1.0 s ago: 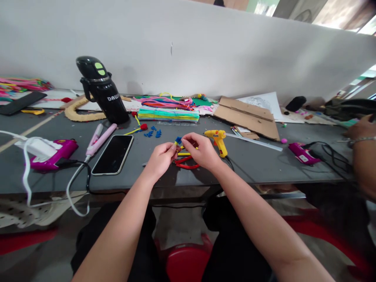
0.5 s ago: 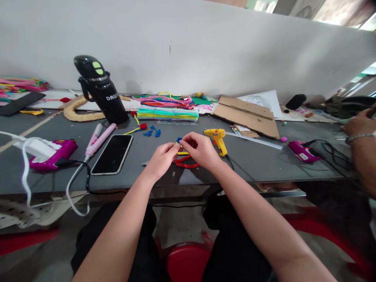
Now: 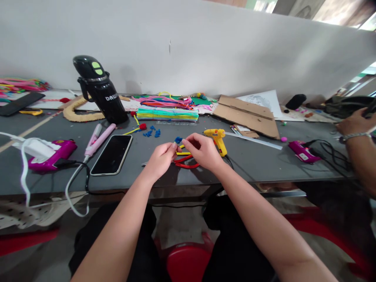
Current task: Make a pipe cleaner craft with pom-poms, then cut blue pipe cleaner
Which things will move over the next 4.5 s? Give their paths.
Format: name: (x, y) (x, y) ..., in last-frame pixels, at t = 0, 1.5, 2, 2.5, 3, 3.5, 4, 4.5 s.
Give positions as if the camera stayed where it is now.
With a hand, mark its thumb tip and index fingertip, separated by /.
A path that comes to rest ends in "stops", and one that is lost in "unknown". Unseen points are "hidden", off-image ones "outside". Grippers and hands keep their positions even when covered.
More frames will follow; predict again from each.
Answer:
yellow hot glue gun: (217, 137) (217, 137) (217, 137) (217, 137) (216, 134) (209, 146) (201, 151) (200, 151)
right hand: (184, 142)/(185, 147) (184, 144)/(185, 146) (191, 149)/(201, 161) (220, 145)/(230, 144) (213, 144)/(210, 140) (199, 151)/(200, 156) (195, 157)/(197, 161) (196, 157)/(198, 162)

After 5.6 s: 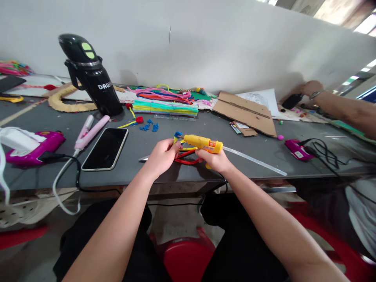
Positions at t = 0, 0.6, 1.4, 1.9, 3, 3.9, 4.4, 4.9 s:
yellow hot glue gun: (205, 145) (204, 145) (202, 147) (219, 134) stops
left hand: (183, 143)/(176, 153) (183, 142)/(177, 154) (184, 142)/(178, 153) (177, 140)/(176, 149) (183, 141)/(179, 151) (183, 140)/(185, 148) (184, 141)/(184, 150) (185, 143)/(184, 152)
right hand: (197, 153)/(200, 158) (197, 153)/(199, 158) (198, 155)/(196, 156) (211, 139)/(214, 141) (197, 150)/(197, 149) (191, 143)/(191, 145) (189, 140)/(189, 143) (189, 140)/(188, 142)

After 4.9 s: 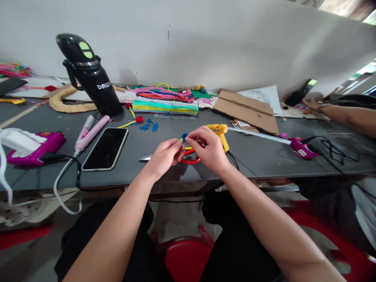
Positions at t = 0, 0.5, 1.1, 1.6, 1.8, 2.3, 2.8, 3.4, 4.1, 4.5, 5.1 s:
yellow hot glue gun: (220, 131) (220, 131) (220, 131) (220, 131) (220, 131) (220, 131) (220, 131) (216, 129) (202, 138) stops
blue pipe cleaner flower on yellow stem: (183, 138) (184, 139) (185, 139) (185, 139) (185, 139) (185, 139) (174, 135) (172, 132) stops
left hand: (185, 142)/(183, 151) (185, 142)/(183, 152) (185, 142)/(183, 152) (186, 143)/(182, 154) (186, 144)/(181, 155) (184, 142)/(182, 152) (173, 139)/(170, 146) (174, 139)/(174, 144) stops
right hand: (189, 139)/(188, 141) (190, 139)/(188, 139) (192, 141)/(189, 141) (193, 141)/(189, 143) (192, 141)/(189, 143) (192, 141)/(190, 142) (217, 160)/(232, 166) (210, 133)/(213, 137) (195, 147)/(193, 147) (196, 147)/(191, 143) (197, 148)/(190, 142)

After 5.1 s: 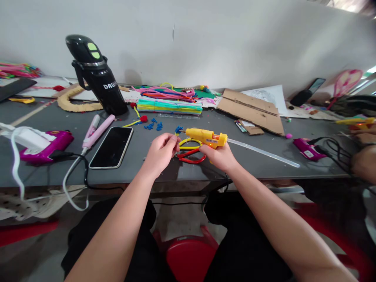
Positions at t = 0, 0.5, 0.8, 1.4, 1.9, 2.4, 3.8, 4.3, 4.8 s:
yellow hot glue gun: (208, 138) (207, 138) (206, 139) (204, 142) (205, 141) (225, 128) stops
blue pipe cleaner flower on yellow stem: (178, 131) (178, 130) (179, 131) (178, 131) (170, 127) (154, 121) (141, 120) (144, 118) (162, 113)
left hand: (179, 136)/(181, 142) (180, 136)/(181, 142) (179, 136)/(181, 143) (179, 137)/(179, 144) (171, 133)/(173, 140) (158, 127)/(160, 133) (145, 128)/(148, 133) (146, 126)/(150, 132) (165, 123)/(167, 134)
right hand: (202, 147)/(195, 142) (201, 149)/(195, 143) (201, 149)/(195, 144) (200, 151)/(196, 150) (202, 149)/(199, 147) (217, 133)/(222, 136) (147, 135)/(150, 135) (149, 128)/(151, 131) unknown

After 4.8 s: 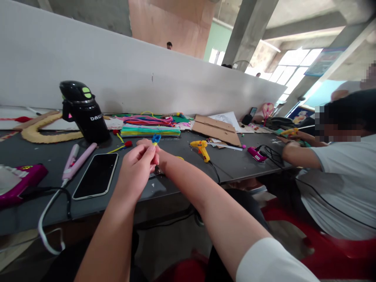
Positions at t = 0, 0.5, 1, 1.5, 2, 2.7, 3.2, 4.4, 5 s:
blue pipe cleaner flower on yellow stem: (156, 140) (155, 143) (161, 146) (166, 144) (171, 147) (172, 149) (175, 150) (176, 152) (177, 153)
left hand: (158, 147)/(159, 154) (158, 149)/(158, 154) (164, 152)/(163, 157) (171, 150)/(169, 154) (177, 155)/(173, 159) (179, 155)/(173, 163) (176, 155)/(176, 160) (178, 157)/(177, 164) (178, 157)/(177, 164)

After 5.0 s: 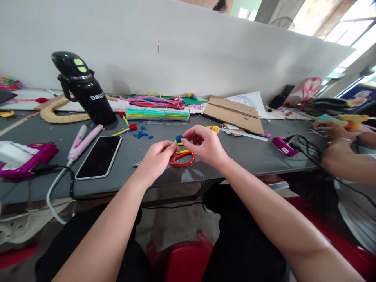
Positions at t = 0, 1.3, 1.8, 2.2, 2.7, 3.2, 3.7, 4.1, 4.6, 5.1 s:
yellow hot glue gun: (214, 129) (214, 129) (214, 129) (214, 129) (214, 129) (212, 133) (208, 135) (197, 146) (191, 148) (191, 149)
blue pipe cleaner flower on yellow stem: (178, 139) (180, 145) (185, 153) (165, 138) (139, 125) (163, 133) (167, 136) (168, 138) stops
left hand: (179, 144)/(179, 153) (179, 149)/(174, 159) (180, 156)/(175, 165) (160, 145)/(163, 152) (139, 134)/(145, 137) (163, 140)/(161, 146) (167, 140)/(168, 145) (166, 140)/(167, 147) stops
right hand: (184, 141)/(185, 140) (185, 148)/(178, 137) (180, 144)/(183, 151) (192, 127)/(200, 139) (193, 143)/(199, 150) (209, 141)/(217, 142) (200, 141)/(203, 145) (190, 154)/(187, 151) (189, 156)/(185, 155) (190, 157)/(186, 157)

